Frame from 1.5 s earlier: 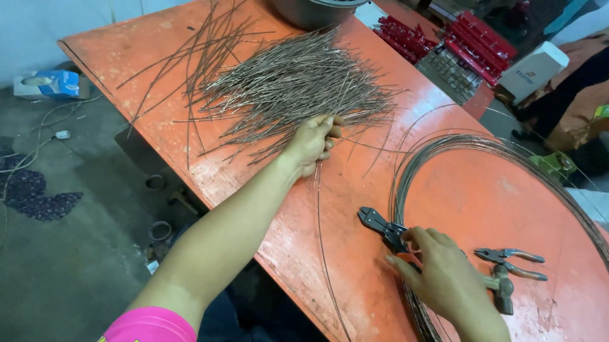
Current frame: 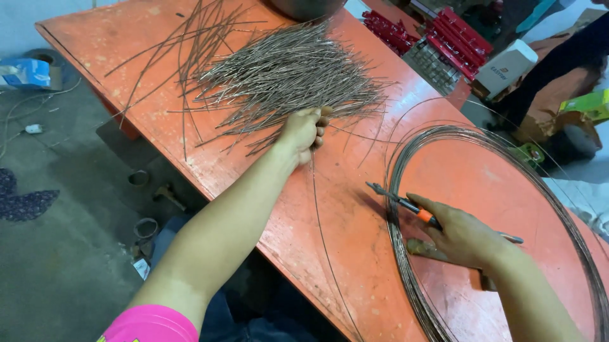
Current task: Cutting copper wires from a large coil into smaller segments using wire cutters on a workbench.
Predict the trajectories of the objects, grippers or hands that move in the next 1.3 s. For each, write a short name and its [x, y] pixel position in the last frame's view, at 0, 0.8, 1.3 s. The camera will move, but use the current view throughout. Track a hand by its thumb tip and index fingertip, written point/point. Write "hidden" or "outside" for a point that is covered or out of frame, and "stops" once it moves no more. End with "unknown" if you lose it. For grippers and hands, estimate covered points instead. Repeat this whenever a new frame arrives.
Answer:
black wire cutters with orange handles: [411, 206] [374, 187] [360, 187]
right hand: [407, 243]/[410, 197] [390, 201]/[387, 183] [378, 198]/[370, 181]

